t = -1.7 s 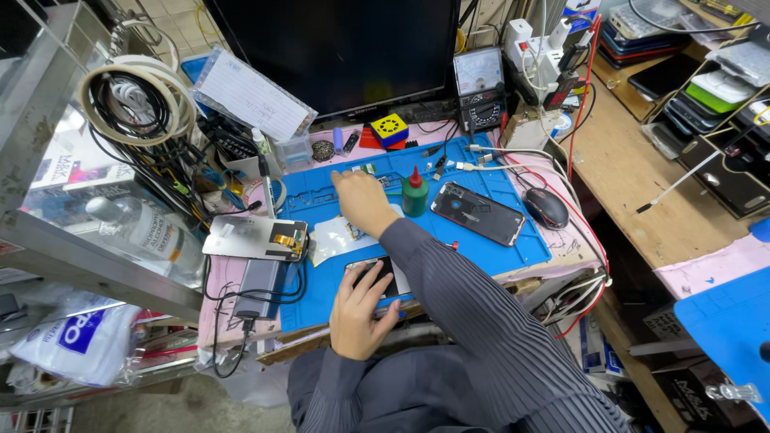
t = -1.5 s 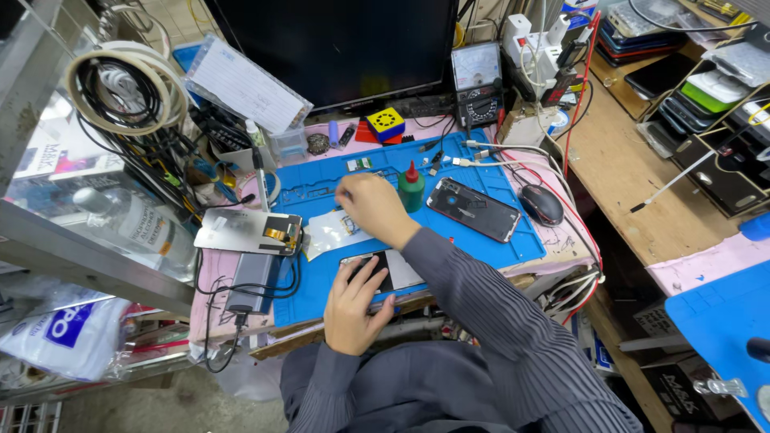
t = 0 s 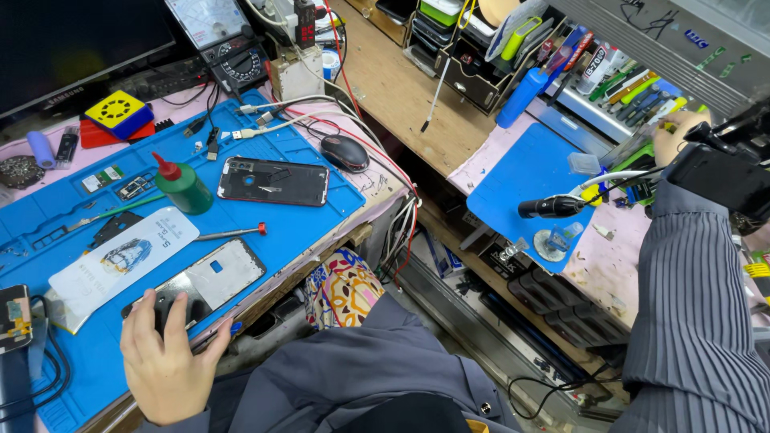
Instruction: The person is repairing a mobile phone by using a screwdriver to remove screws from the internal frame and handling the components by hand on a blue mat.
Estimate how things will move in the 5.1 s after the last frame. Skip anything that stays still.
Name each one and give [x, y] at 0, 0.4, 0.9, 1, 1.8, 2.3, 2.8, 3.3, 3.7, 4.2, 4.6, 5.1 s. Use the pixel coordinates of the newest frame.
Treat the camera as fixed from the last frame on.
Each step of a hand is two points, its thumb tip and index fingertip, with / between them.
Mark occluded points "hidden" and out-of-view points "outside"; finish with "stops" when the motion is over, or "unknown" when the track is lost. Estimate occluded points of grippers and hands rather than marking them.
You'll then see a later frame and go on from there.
small metal tool with green grip: hidden hidden hidden hidden [236, 251] [214, 262] [196, 271] hidden hidden hidden hidden hidden
black and silver phone frame: [195, 290] [193, 291] [180, 299] [178, 302] [172, 304] [172, 304] [176, 307] [187, 305] stops
left hand: [225, 318]/[181, 298] [224, 317]/[178, 294] [236, 325]/[202, 294] [236, 325]/[201, 294] [252, 339]/[243, 326] [215, 343]/[207, 328] [209, 322]/[182, 306] [224, 313]/[194, 295] stops

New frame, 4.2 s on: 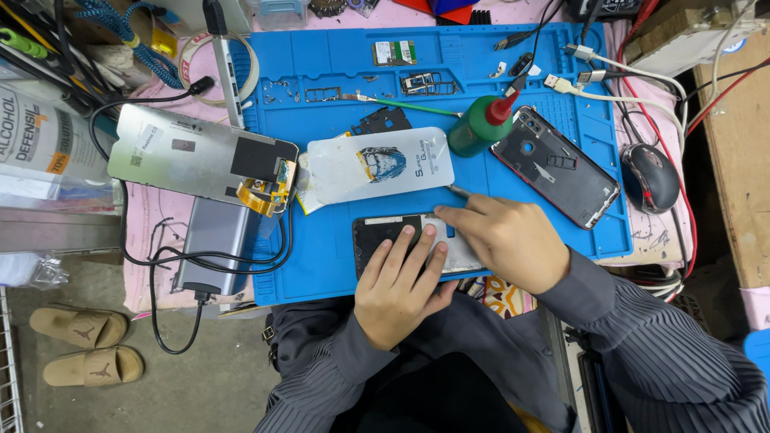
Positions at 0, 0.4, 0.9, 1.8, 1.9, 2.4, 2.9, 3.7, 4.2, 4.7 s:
right hand: [467, 228]/[439, 210] [464, 229]/[438, 209] [452, 228]/[424, 210] [438, 228]/[411, 207] [439, 229]/[414, 210] [428, 228]/[404, 211] [414, 233]/[386, 212] [400, 232]/[371, 213] [407, 228]/[380, 212] [395, 229]/[365, 216]

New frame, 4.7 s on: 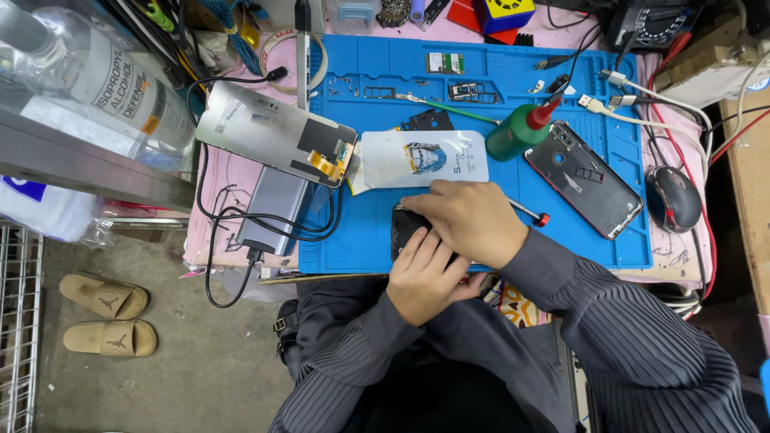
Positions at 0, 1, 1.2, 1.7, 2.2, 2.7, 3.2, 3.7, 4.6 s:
small metal tool with green grip: hidden hidden hidden [532, 305] [570, 221] hidden hidden hidden hidden
left hand: [479, 267]/[469, 244] [468, 271]/[467, 246] [466, 291]/[463, 266] [491, 307]/[489, 305] [401, 214]/[395, 172] [490, 287]/[504, 239] [479, 274]/[503, 239] stops
right hand: [434, 217]/[408, 201] [460, 217]/[435, 202] [510, 278]/[488, 257] [533, 323]/[506, 295] [549, 222]/[554, 209] [533, 232]/[529, 217] [536, 229]/[522, 211] [537, 226]/[517, 209] [507, 222]/[485, 206]

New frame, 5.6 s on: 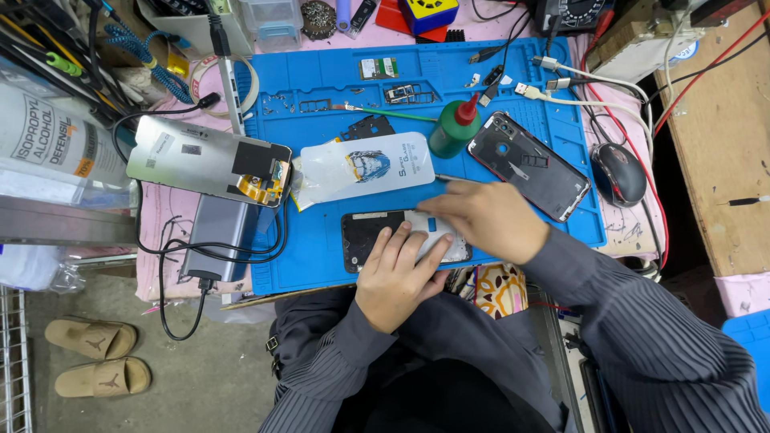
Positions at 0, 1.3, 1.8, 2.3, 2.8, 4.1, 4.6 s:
left hand: [441, 266]/[445, 235] [412, 259]/[408, 260] [460, 278]/[462, 235] [455, 268]/[462, 236] stops
right hand: [449, 218]/[425, 205] [503, 270]/[484, 246] [495, 227]/[485, 208] [487, 226]/[478, 209] [483, 223]/[477, 208] [487, 224]/[473, 206] [489, 224]/[483, 208]

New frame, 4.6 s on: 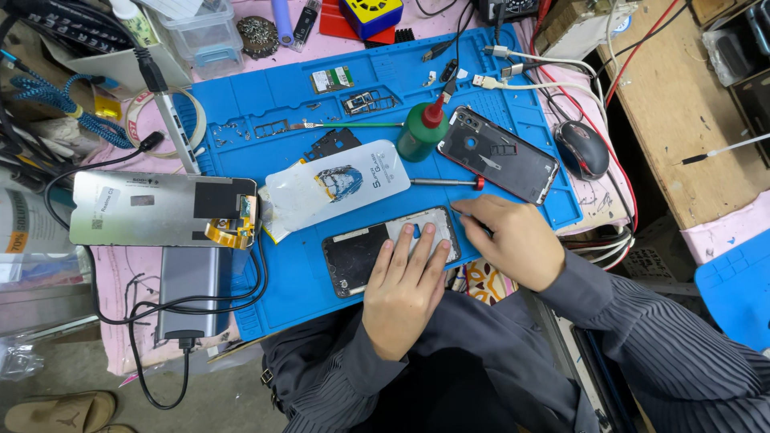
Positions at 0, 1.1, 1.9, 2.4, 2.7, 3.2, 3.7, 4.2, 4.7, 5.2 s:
left hand: [441, 271]/[443, 240] [438, 274]/[441, 241] [440, 273]/[443, 241] [442, 271]/[444, 240] [443, 270]/[444, 237] [457, 266]/[438, 228] stops
right hand: [468, 221]/[460, 206] [460, 226]/[452, 209] [459, 215]/[444, 206] [459, 216]/[443, 207] [446, 212]/[425, 201] [464, 220]/[448, 204] [462, 217]/[442, 203] [453, 209]/[441, 201] [459, 209]/[443, 201] [453, 212]/[436, 203]

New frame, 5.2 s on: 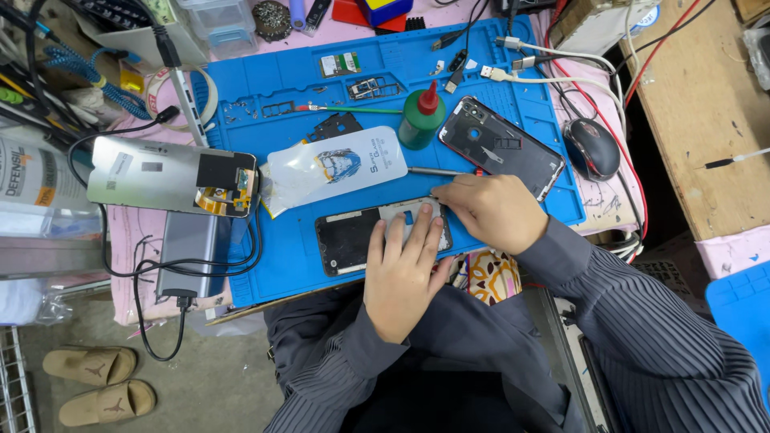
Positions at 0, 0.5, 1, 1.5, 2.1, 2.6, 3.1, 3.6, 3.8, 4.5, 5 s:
small metal tool with green grip: hidden hidden hidden hidden hidden hidden hidden hidden hidden [419, 192] [474, 205]
left hand: [449, 260]/[435, 218] [447, 259]/[435, 222] [447, 254]/[433, 224] [442, 255]/[428, 226] [443, 254]/[426, 229] [444, 258]/[427, 234] [442, 262]/[426, 240] [441, 264]/[423, 248] [439, 266]/[422, 250] [394, 259]/[387, 242] [326, 222]/[321, 219]
right hand: [450, 205]/[434, 195] [435, 209]/[418, 195] [421, 214]/[405, 201] [416, 214]/[399, 201] [393, 218]/[376, 206] [376, 220]/[360, 208] [364, 218]/[350, 208] [340, 218]/[331, 209] [339, 220]/[326, 210] [412, 201]/[392, 189] [462, 207]/[450, 195]

